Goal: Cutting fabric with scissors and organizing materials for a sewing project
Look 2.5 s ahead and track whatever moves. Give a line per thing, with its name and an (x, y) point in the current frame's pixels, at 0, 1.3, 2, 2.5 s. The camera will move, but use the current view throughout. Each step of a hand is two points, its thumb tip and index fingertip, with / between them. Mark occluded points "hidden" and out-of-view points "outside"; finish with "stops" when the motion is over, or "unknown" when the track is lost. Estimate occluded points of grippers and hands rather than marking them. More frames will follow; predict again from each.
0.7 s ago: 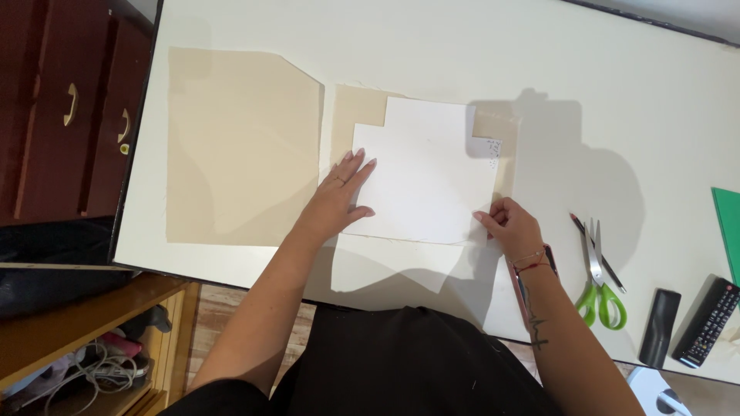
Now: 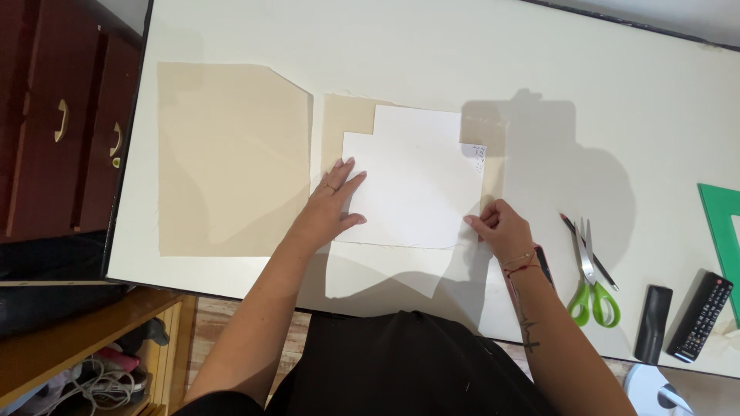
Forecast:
white paper pattern template: (414, 179) (404, 212) stops
beige rectangular fabric piece: (413, 174) (408, 209) stops
left hand: (363, 218)/(364, 175) (453, 214)/(452, 177) (454, 214)/(455, 178) (450, 199)/(450, 170)
right hand: (469, 220)/(484, 221) (456, 262)/(471, 264) (469, 179)/(467, 157) (461, 165)/(463, 148)

